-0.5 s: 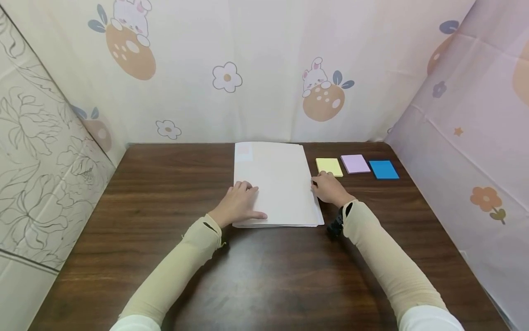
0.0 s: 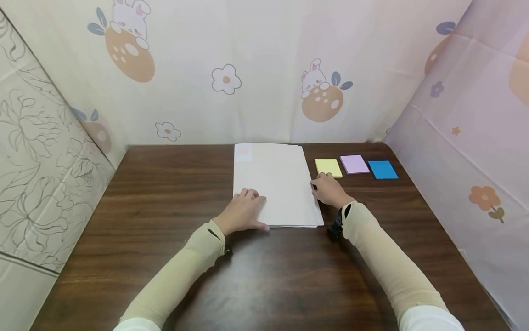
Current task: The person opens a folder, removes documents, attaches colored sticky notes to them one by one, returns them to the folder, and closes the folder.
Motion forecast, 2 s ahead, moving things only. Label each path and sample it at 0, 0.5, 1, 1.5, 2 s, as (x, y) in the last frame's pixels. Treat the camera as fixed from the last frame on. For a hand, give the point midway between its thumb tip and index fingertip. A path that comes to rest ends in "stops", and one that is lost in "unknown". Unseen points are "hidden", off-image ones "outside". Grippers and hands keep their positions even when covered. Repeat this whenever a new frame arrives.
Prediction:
left hand: (275, 215) (276, 218) (270, 217) (266, 210) (259, 203)

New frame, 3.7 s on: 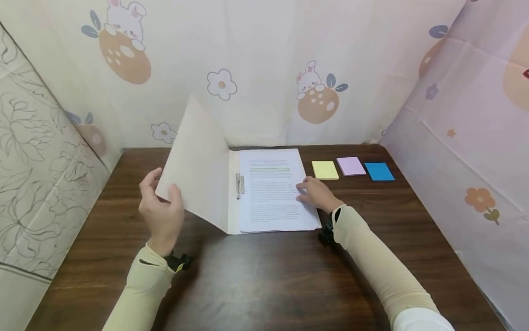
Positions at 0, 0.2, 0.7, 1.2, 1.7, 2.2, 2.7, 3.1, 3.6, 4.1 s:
left hand: (170, 177) (156, 182) (144, 191) (155, 203) (172, 209) (174, 196) (192, 182) (211, 179) (229, 180) (241, 185)

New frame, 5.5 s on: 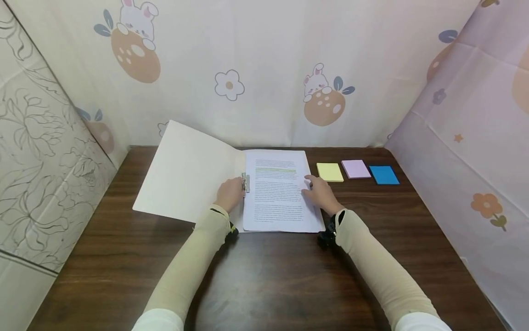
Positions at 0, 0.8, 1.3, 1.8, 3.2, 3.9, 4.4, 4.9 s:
left hand: (250, 191) (248, 187) (248, 187) (250, 186) (250, 167) (250, 167) (250, 172) (247, 174)
right hand: (313, 184) (315, 194) (315, 194) (315, 194) (317, 191) stops

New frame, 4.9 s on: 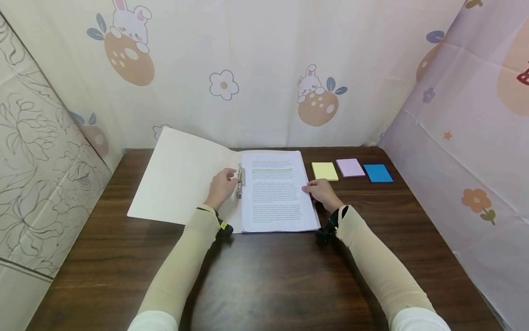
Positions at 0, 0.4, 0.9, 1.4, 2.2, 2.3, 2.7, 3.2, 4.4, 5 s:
white clip folder: (232, 188) (232, 188) (232, 188) (232, 188) (232, 188) (232, 188) (232, 189) (232, 189) (176, 191) (161, 191)
left hand: (243, 175) (238, 174) (227, 172) (211, 171) (177, 172) (174, 173) (167, 174) (166, 173) (94, 154) (78, 152)

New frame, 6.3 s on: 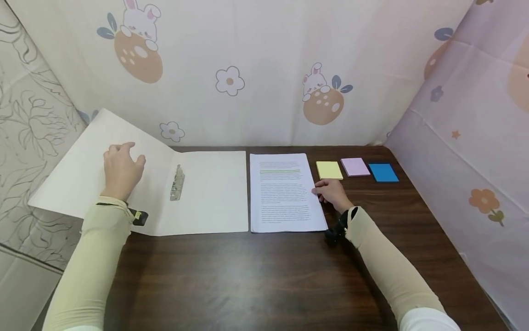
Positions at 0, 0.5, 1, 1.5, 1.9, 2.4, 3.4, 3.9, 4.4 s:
left hand: (142, 149) (172, 158) (195, 165) (215, 173) (228, 177) (241, 182) (261, 190) (262, 195) (263, 195)

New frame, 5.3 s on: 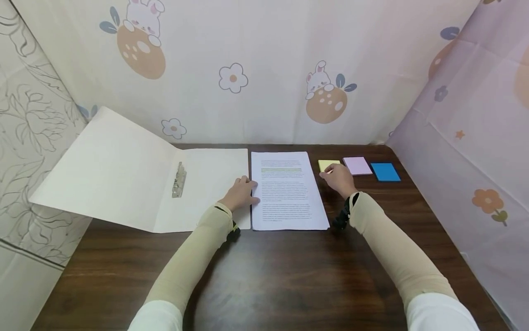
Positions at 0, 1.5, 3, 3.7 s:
right hand: (333, 174) (341, 171) (350, 170) (348, 168)

